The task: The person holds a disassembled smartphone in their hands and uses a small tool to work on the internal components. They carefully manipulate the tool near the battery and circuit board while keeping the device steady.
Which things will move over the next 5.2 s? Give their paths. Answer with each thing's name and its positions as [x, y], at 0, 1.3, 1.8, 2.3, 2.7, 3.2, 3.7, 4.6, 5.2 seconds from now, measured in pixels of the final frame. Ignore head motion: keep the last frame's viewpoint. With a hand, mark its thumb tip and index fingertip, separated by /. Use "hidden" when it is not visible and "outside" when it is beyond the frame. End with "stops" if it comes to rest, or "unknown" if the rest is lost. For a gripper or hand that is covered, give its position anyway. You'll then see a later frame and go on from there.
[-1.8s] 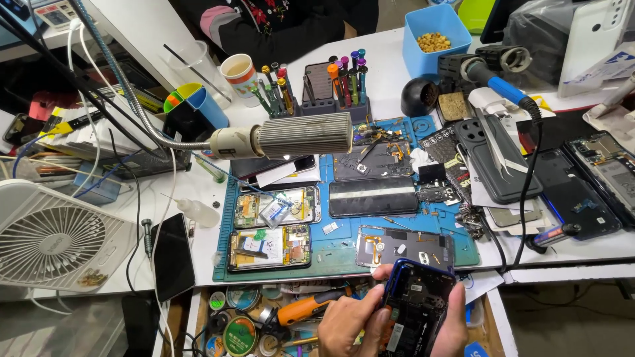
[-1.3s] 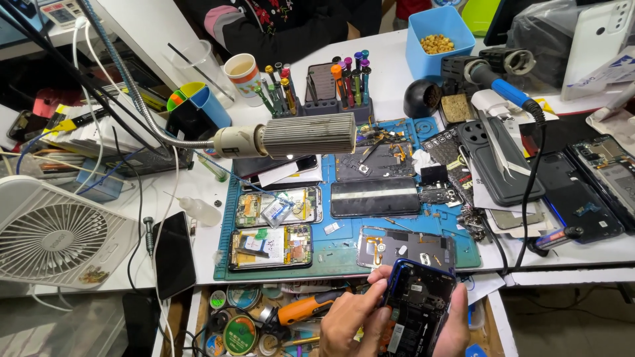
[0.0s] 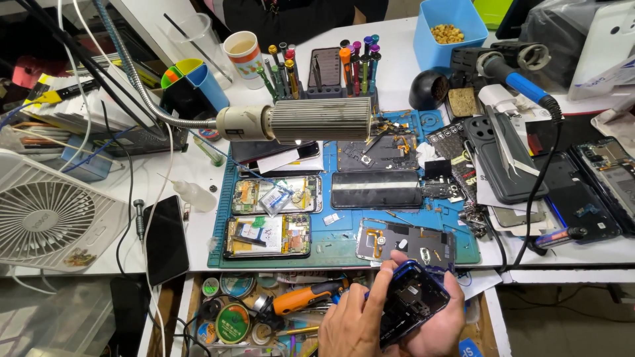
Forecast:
blue smartphone with its back removed: [405, 305] [414, 307] [417, 307] stops
left hand: [379, 305]/[386, 264] [391, 306]/[387, 270] [388, 302]/[387, 273] [387, 303]/[389, 278] [392, 308]/[394, 275] [393, 308]/[395, 275] [394, 307]/[394, 275] [397, 312]/[398, 272] [391, 302]/[395, 275]
right hand: [449, 273]/[395, 252] [455, 282]/[414, 262] [459, 283]/[418, 266] [458, 283]/[416, 267] [457, 283]/[421, 266] [458, 283]/[420, 266] stops

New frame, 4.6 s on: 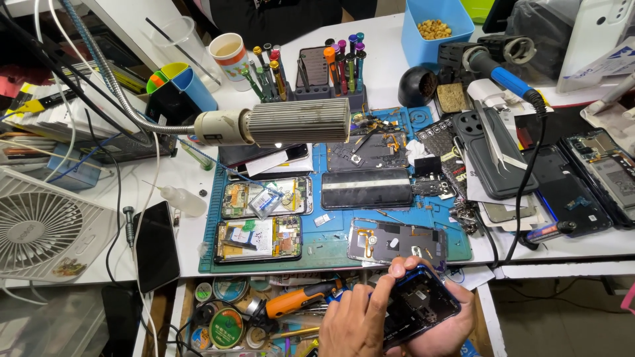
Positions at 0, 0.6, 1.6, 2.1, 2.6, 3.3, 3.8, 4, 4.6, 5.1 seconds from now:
left hand: [388, 312]/[388, 272] [381, 302]/[384, 276] [378, 300]/[382, 276] [381, 304]/[383, 276] [385, 306]/[382, 276] [388, 311]/[382, 275] [399, 334]/[383, 275] [410, 345]/[383, 275] [407, 337]/[386, 274] [409, 330]/[385, 274]

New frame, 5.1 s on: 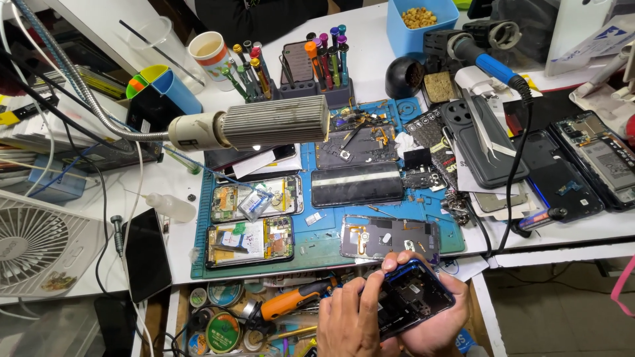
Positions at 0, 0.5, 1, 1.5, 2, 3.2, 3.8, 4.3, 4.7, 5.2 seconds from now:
left hand: [402, 327]/[375, 271] [384, 308]/[377, 271] [396, 335]/[377, 271] [398, 328]/[376, 271] [391, 331]/[376, 271] [392, 318]/[376, 270] [401, 314]/[357, 266] [397, 312]/[350, 267] [406, 329]/[353, 270] [407, 331]/[358, 269]
right hand: [443, 275]/[402, 263] [443, 275]/[403, 263] [443, 275]/[403, 264] [444, 275]/[402, 262] [443, 273]/[401, 262] [443, 274]/[402, 263] [456, 268]/[400, 257] [461, 273]/[402, 225] [459, 270]/[401, 224] [454, 265]/[403, 225]

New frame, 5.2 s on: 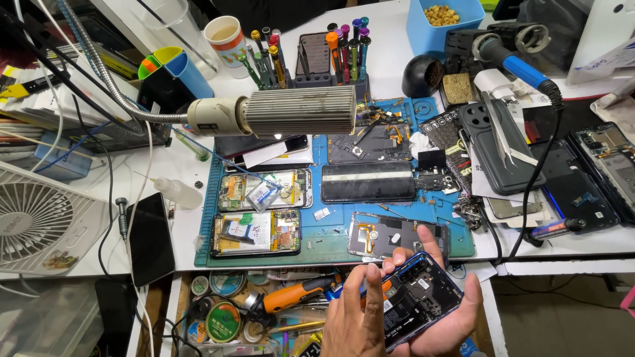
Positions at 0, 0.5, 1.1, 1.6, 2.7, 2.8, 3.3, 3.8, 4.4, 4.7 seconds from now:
blue smartphone with its back removed: [411, 302] [401, 303] [386, 300] [392, 291] [398, 295] [398, 295] [392, 302] [393, 305] [394, 301] [400, 278]
left hand: [417, 335]/[370, 270] [365, 338]/[299, 257] [307, 243]/[306, 246] [310, 240]/[313, 247] [370, 275]/[367, 262] [371, 277]/[361, 258] [367, 282]/[352, 259] [354, 283]/[331, 261] [357, 290]/[333, 264] [335, 290]/[302, 269]
right hand: [472, 272]/[419, 227] [460, 257]/[411, 224] [433, 257]/[388, 236] [435, 255]/[391, 232] [433, 260]/[391, 238] [433, 258]/[390, 237] [430, 261]/[387, 240] [428, 261]/[384, 241] [422, 263]/[381, 251] [441, 235]/[397, 221]

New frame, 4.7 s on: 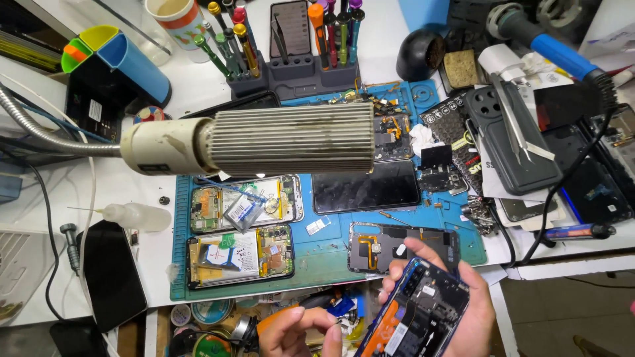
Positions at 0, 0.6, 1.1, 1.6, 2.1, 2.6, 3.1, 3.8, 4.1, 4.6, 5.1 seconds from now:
blue smartphone with its back removed: [417, 317] [346, 222] [338, 221] [341, 223] [350, 226] [348, 232] [380, 324] outside outside outside outside
left hand: [338, 326]/[299, 307] [309, 320]/[265, 306] [314, 322]/[268, 300] [312, 320]/[265, 301] [297, 307]/[248, 288] [298, 308]/[246, 287] [312, 320]/[250, 298] [348, 336]/[278, 290] [349, 339]/[285, 292] [337, 346]/[300, 306] [358, 349]/[309, 327]
right hand: [462, 263]/[406, 244] [395, 125]/[332, 125] [385, 121]/[320, 130] [388, 132]/[325, 137] [392, 139]/[325, 155] [386, 158]/[325, 173] [422, 260]/[367, 237] [422, 302]/[361, 283] [420, 305]/[358, 285] [405, 309]/[351, 289] [417, 314]/[368, 286]

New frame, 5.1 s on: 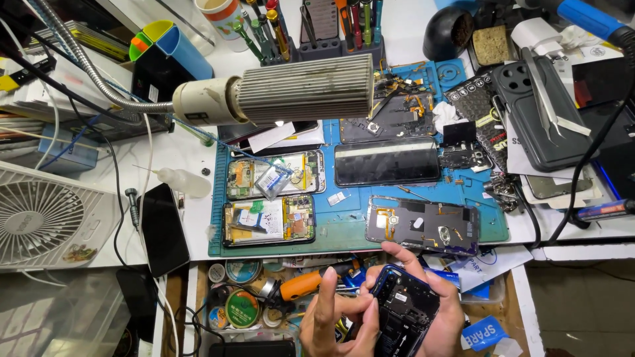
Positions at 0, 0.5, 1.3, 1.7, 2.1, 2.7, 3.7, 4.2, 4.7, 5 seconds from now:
left hand: [372, 300]/[326, 270] [361, 323]/[297, 282] [367, 309]/[323, 271] [341, 302]/[351, 285] [342, 301]/[343, 292] [352, 304]/[350, 297] [365, 309]/[364, 303] [375, 305]/[372, 303] stops
right hand: [430, 271]/[385, 246] [438, 266]/[392, 239] [445, 267]/[398, 240] [442, 266]/[393, 239] [440, 269]/[391, 242] [440, 268]/[393, 241] [448, 271]/[399, 241] [458, 286]/[412, 243] [460, 292]/[415, 246] [462, 293]/[419, 246]

